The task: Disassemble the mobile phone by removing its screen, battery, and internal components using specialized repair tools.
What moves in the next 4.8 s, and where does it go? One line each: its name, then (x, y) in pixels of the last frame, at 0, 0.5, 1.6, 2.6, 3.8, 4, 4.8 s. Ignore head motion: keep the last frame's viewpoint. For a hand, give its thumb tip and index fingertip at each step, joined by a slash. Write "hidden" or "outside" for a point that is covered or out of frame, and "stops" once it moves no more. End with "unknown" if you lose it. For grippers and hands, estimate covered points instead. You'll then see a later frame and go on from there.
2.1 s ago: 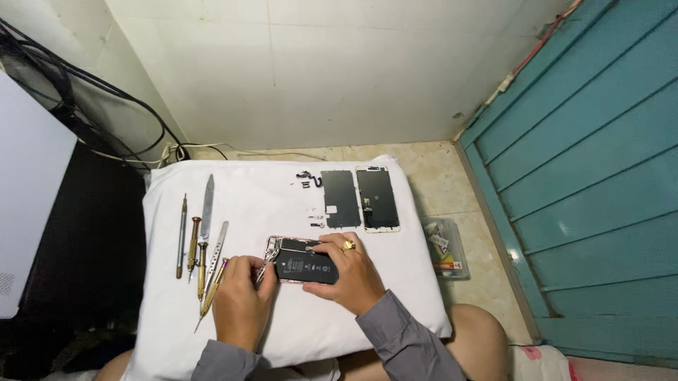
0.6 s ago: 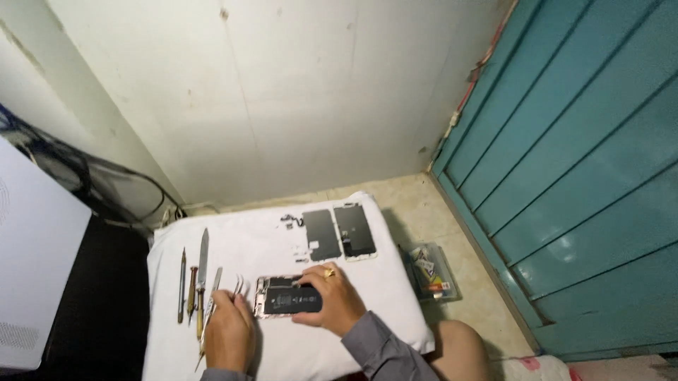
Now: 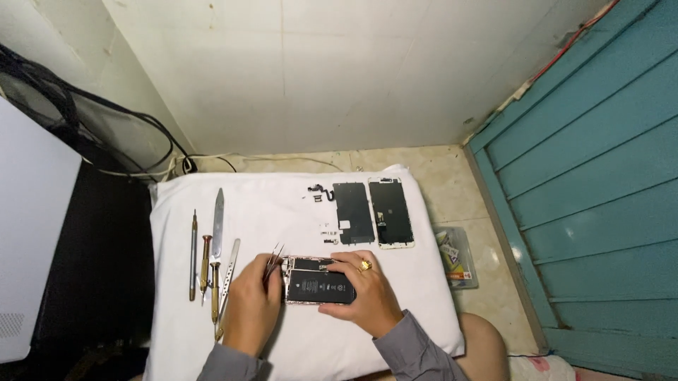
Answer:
opened phone body with battery: (323, 280) (324, 280) (323, 298) (318, 297) stops
curved metal tweezers: (271, 266) (281, 263) (283, 280) (270, 304) (270, 304) (271, 303) (268, 229)
small dual camera module: (287, 262) (287, 262) (287, 262) (287, 262) (289, 282) (292, 283) (298, 231)
left hand: (273, 271)/(280, 268) (278, 271)/(282, 261) (292, 287)/(283, 276) (259, 319)/(273, 300) (261, 314)/(269, 302) (267, 309)/(268, 308) (273, 229)/(269, 236)
right hand: (319, 309)/(328, 268) (319, 309)/(328, 266) (318, 326)/(326, 284) stops

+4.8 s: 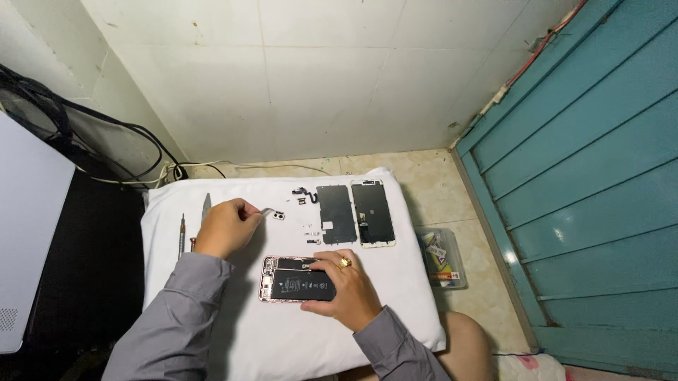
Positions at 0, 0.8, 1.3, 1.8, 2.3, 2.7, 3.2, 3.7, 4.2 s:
curved metal tweezers: (255, 214) (259, 200) (262, 197) (264, 195) (229, 270) (246, 295) (252, 304) (255, 297) (256, 296)
small dual camera module: (279, 215) (271, 214) (271, 206) stops
left hand: (260, 214)/(257, 220) (271, 223)/(268, 203) (266, 212)/(266, 205) (266, 208)/(271, 200) (228, 277)/(227, 270) (249, 300)/(248, 291) (261, 295)/(257, 294) stops

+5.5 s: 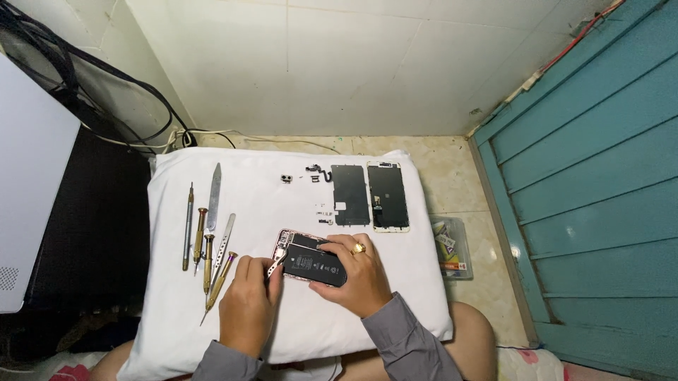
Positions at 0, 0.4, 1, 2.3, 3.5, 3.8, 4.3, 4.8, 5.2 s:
curved metal tweezers: (271, 270) (271, 266) (268, 265) (260, 270) (206, 252) (202, 264) stops
brass precision screwdriver: (208, 265) (208, 265) (208, 265) (208, 265) (214, 258) (203, 253) (227, 279) (226, 280) (265, 281)
left hand: (279, 267)/(269, 269) (279, 268)/(269, 269) (274, 268)/(265, 271) (268, 268)/(259, 273) (214, 266)/(200, 273) (201, 262)/(198, 264) (224, 277)/(208, 262) (225, 287)/(222, 284) (271, 285)/(270, 276)
right hand: (310, 282)/(322, 246) (310, 282)/(322, 247) (309, 282)/(322, 246) (317, 286)/(326, 242) (346, 296)/(363, 261) (337, 301)/(348, 254) (307, 296)/(337, 237) (320, 256)/(313, 237) (359, 243)/(323, 229)

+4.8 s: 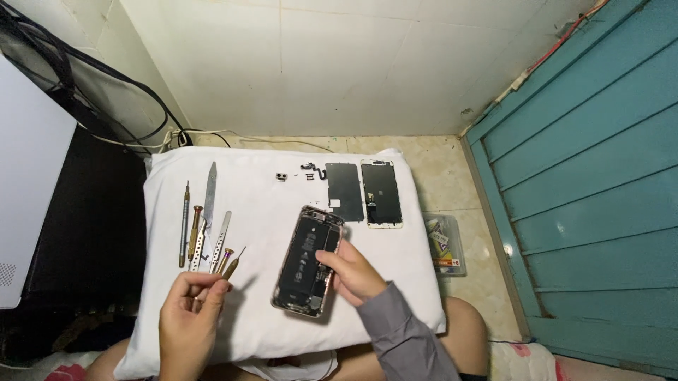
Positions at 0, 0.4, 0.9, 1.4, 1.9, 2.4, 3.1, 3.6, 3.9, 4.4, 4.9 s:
opened phone body with battery: (308, 261) (311, 261) (309, 259) (306, 261) (305, 261) (304, 264) (323, 310) (318, 309) (317, 310) (316, 310) (315, 288)
brass precision screwdriver: (224, 277) (262, 277) (315, 260) (317, 259) (320, 259) (318, 263) (293, 282) (310, 266) (312, 265) (311, 265) (319, 262)
left hand: (222, 284)/(219, 281) (269, 281)/(267, 272) (319, 264)/(321, 258) (321, 262)/(322, 256) (321, 263)/(323, 258) (320, 261)/(319, 266) (290, 290)/(293, 283) (312, 275)/(313, 266) (313, 273)/(316, 264) (312, 272)/(316, 263) (322, 271)/(320, 266)
right hand: (317, 253)/(310, 234) (355, 238)/(320, 226) (357, 245)/(326, 225) (354, 246)/(325, 226) (352, 245)/(322, 227) (349, 247)/(320, 225) (365, 240)/(312, 237) (364, 240)/(310, 233) (360, 238)/(305, 234) (360, 239)/(305, 234) (361, 241)/(316, 230)

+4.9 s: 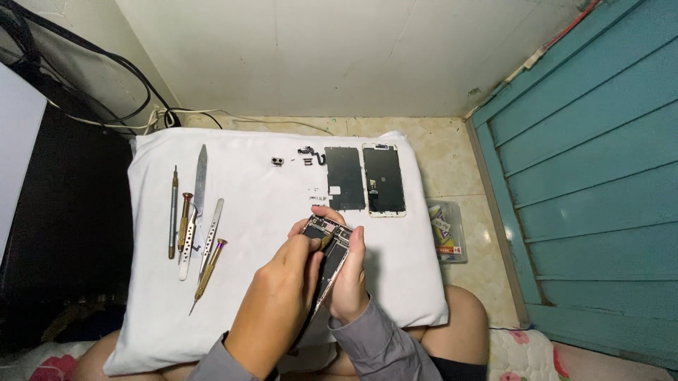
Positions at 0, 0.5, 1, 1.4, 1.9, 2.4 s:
left hand: (319, 258)/(317, 253) (320, 257)/(309, 236) (315, 253)/(312, 241) (317, 255)/(313, 238) (305, 251)/(310, 235) (253, 194)/(260, 177)

